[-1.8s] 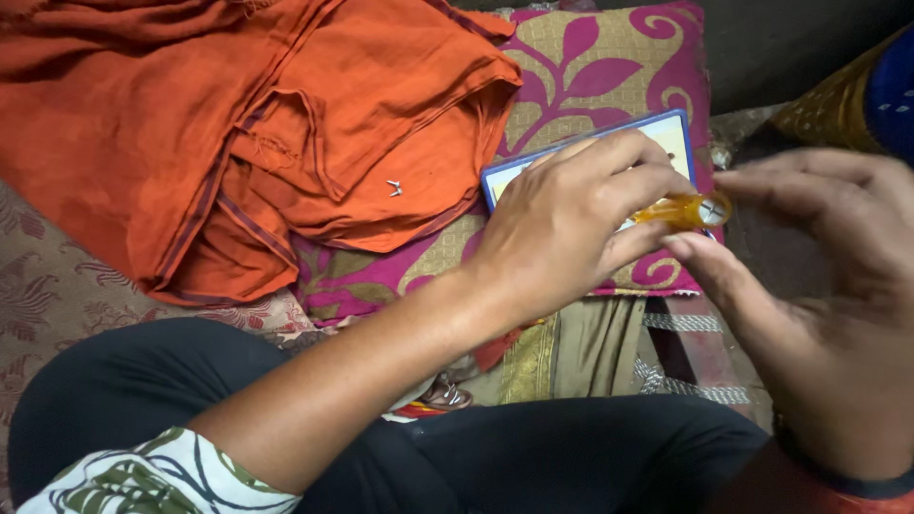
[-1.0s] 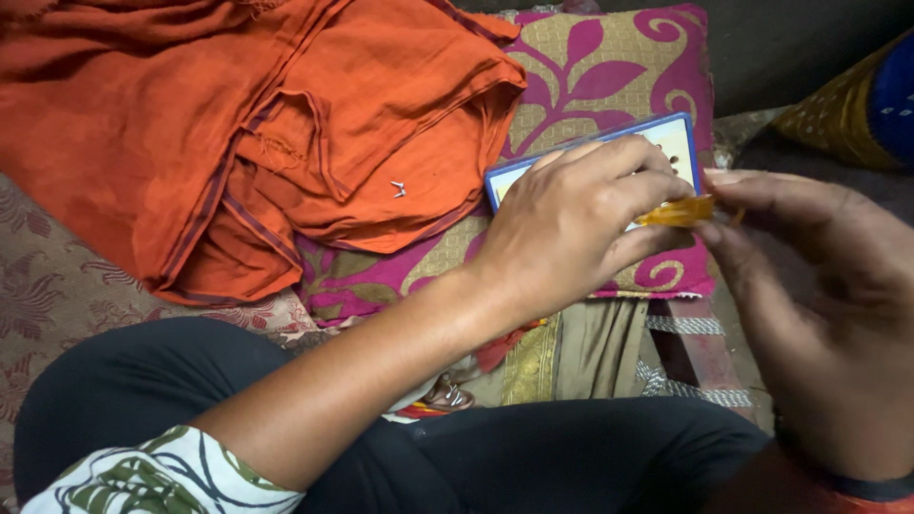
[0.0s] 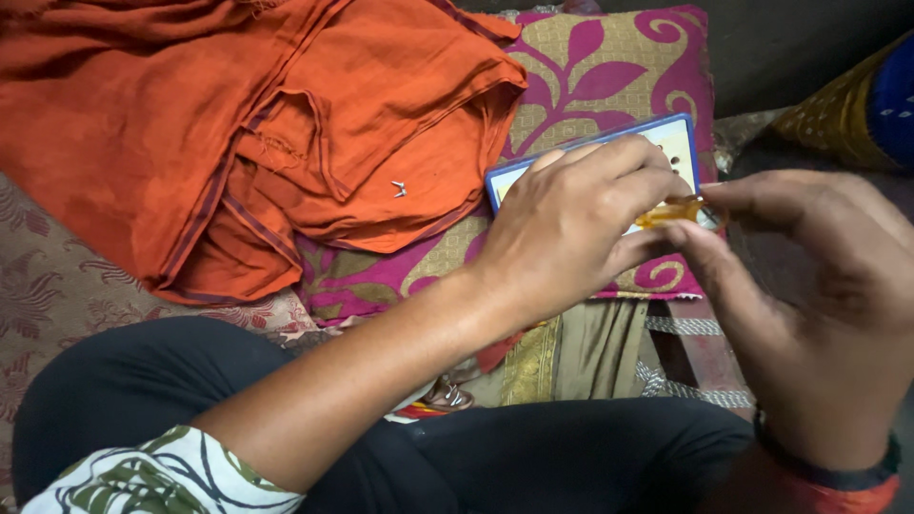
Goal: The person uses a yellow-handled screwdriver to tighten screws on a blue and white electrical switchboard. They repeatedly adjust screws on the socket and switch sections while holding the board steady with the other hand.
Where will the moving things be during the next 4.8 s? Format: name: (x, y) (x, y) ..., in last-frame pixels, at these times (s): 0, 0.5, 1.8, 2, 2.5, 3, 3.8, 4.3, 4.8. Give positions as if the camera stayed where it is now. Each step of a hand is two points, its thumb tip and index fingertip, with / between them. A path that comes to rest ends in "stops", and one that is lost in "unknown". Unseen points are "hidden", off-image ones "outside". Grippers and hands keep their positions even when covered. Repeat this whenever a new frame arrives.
right hand: (676, 222)/(722, 186) (668, 219)/(707, 190) (688, 214)/(715, 186) (702, 239)/(718, 185) (702, 215)/(727, 174) (692, 208)/(720, 181) (714, 227)/(720, 177) (700, 213)/(725, 188) (697, 213)/(725, 194)

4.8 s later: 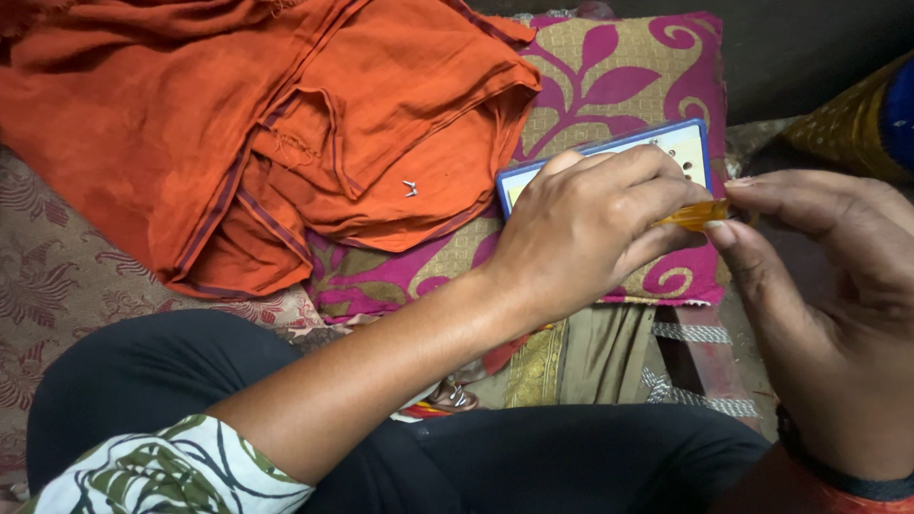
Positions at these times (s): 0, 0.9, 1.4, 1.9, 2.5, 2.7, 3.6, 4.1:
yellow-handled screwdriver: (683, 216) (682, 216) (690, 235) (690, 225) (679, 219) (686, 221) (674, 219) (679, 218)
left hand: (693, 244)/(695, 203) (687, 240)/(695, 201) (689, 255)/(694, 222) (705, 250)/(727, 198) (700, 252)/(704, 202) (693, 246)/(698, 208) (701, 250)/(695, 202) (693, 249)/(687, 200)
right hand: (714, 219)/(744, 201) (713, 224)/(738, 195) (720, 257)/(708, 220) (726, 241)/(757, 208) (717, 234)/(747, 196) (732, 240)/(730, 189) (709, 231)/(743, 191) (707, 233)/(752, 189)

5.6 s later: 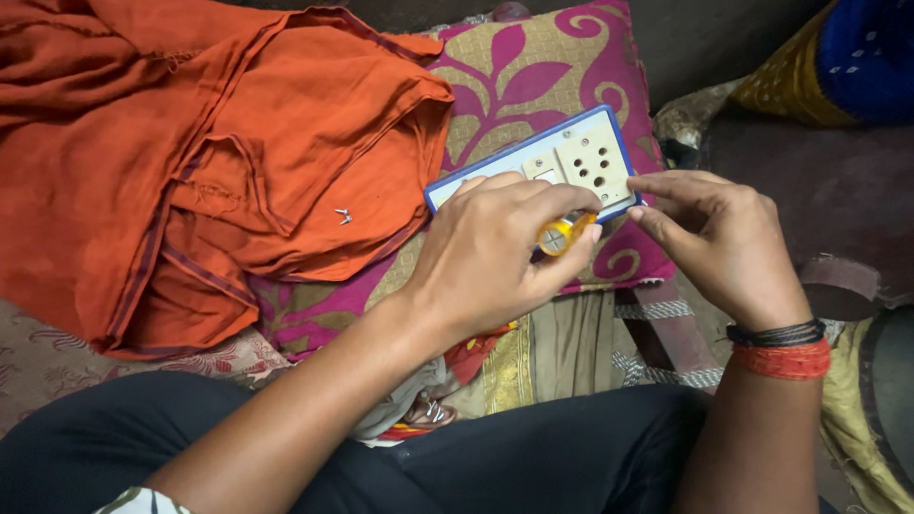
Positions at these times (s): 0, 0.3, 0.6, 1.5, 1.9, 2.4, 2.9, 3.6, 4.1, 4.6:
yellow-handled screwdriver: (574, 228) (576, 233) (577, 239) (651, 199) (651, 205) (645, 224) (636, 187) (544, 144) (539, 220) (430, 395)
left hand: (593, 235)/(590, 207) (598, 238)/(591, 210) (597, 244)/(592, 213) (632, 211)/(636, 196) (637, 217)/(641, 179) (641, 221)/(612, 186) (636, 192)/(587, 159) (545, 178)/(543, 117) (520, 236)/(524, 207) (360, 201)/(362, 189)
right hand: (635, 217)/(635, 181) (634, 217)/(635, 181) (634, 218)/(635, 180) (624, 222)/(666, 180) (699, 219)/(709, 183) (723, 255)/(678, 242) (692, 178)/(701, 147) (668, 205)/(728, 106) (560, 247)/(550, 192) (469, 436)/(439, 384)

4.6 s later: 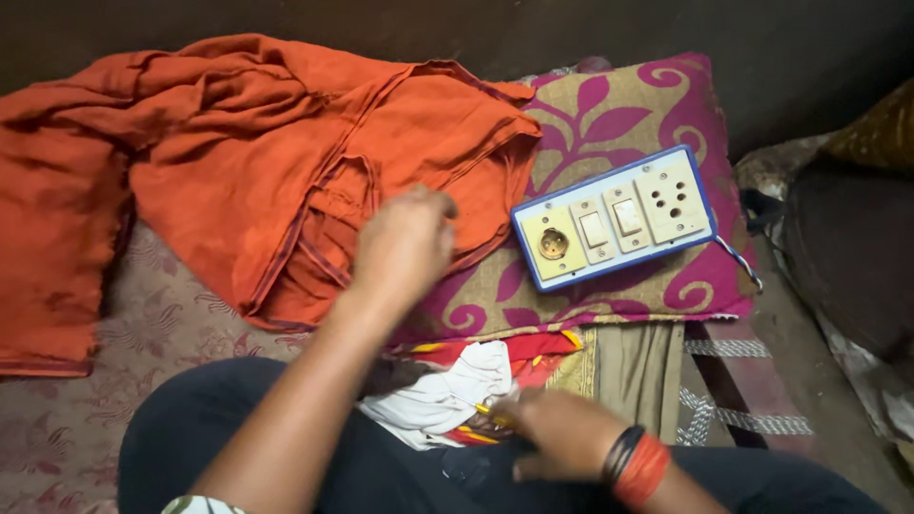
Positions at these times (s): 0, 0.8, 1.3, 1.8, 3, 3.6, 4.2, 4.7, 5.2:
yellow-handled screwdriver: (488, 413) (529, 389) (672, 289) (705, 289) (718, 290) (714, 291) (713, 293) (663, 290) (513, 256)
left hand: (443, 228)/(446, 218) (421, 250)/(426, 236) (460, 237)/(459, 225) (562, 294)/(562, 280) (548, 288)/(551, 277) (542, 290)/(554, 281) (549, 302)/(562, 285) (570, 289)/(567, 256) (546, 252)/(540, 231)
right hand: (521, 459)/(497, 403) (544, 407)/(536, 366) (683, 305)/(692, 281) (712, 288)/(756, 253) (733, 290)/(782, 253) (727, 291)/(775, 254) (722, 294)/(776, 254) (663, 294)/(713, 243) (629, 294)/(656, 168)

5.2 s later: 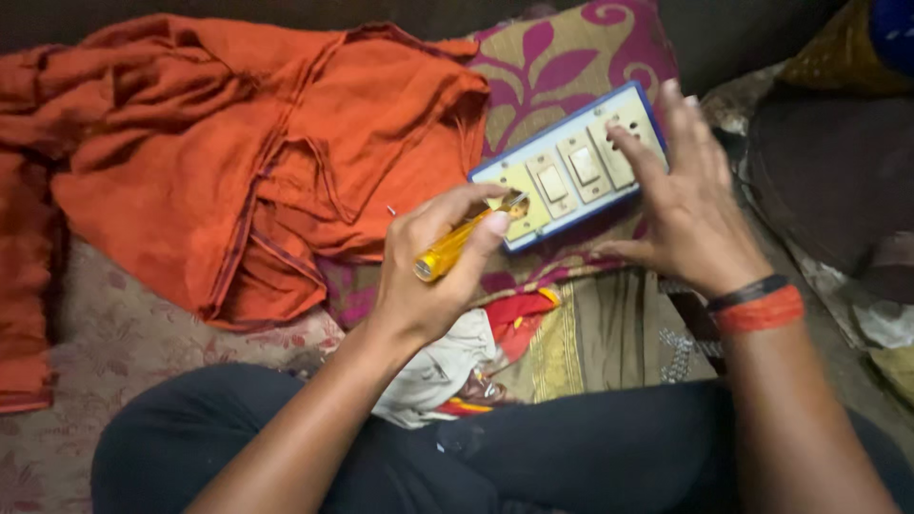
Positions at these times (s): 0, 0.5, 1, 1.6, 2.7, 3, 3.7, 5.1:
yellow-handled screwdriver: (468, 236) (462, 180) (454, 142) (439, 146) (487, 171) (487, 188) (494, 162) (486, 167)
blue and white switchboard: (570, 167) (585, 130) (584, 139) (581, 137) (545, 140) (541, 144) (531, 152) (525, 155)
left hand: (501, 226)/(493, 204) (491, 181)/(481, 160) (480, 132)/(459, 125) (468, 143)/(451, 128) (496, 193)/(490, 143) (478, 195)/(496, 157) (509, 178)/(493, 145) (509, 181)/(507, 137)
right hand: (599, 254)/(607, 121) (569, 198)/(654, 111) (566, 206)/(646, 111) (566, 206)/(639, 108) (475, 187)/(494, 145) (486, 198)/(491, 157) (505, 182)/(493, 124) (520, 174)/(506, 146)

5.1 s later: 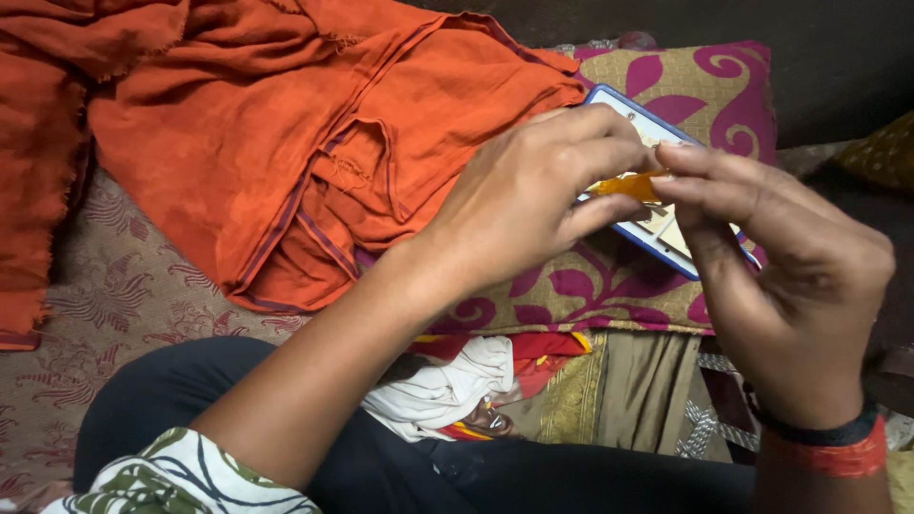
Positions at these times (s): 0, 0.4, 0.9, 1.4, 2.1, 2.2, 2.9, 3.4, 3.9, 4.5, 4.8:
yellow-handled screwdriver: (623, 187) (620, 191) (615, 193) (625, 185) (620, 197) (620, 197) (623, 190) (626, 194) (606, 195) (616, 197) (617, 189)
left hand: (632, 209)/(646, 162) (633, 212)/(638, 163) (625, 214)/(629, 170) (624, 210)/(637, 166) (625, 218)/(635, 167) (627, 220)/(630, 170) (622, 204)/(627, 164) (619, 215)/(632, 153) (620, 221)/(643, 167) (637, 222)/(638, 156) (626, 206)/(626, 162)
right hand: (672, 204)/(672, 170) (644, 203)/(671, 172) (638, 212)/(652, 184) (671, 198)/(669, 176) (621, 210)/(670, 197) (628, 202)/(674, 192) (666, 206)/(635, 185) (635, 220)/(645, 167) (656, 208)/(643, 184) (637, 207)/(659, 169) (653, 211)/(653, 170)

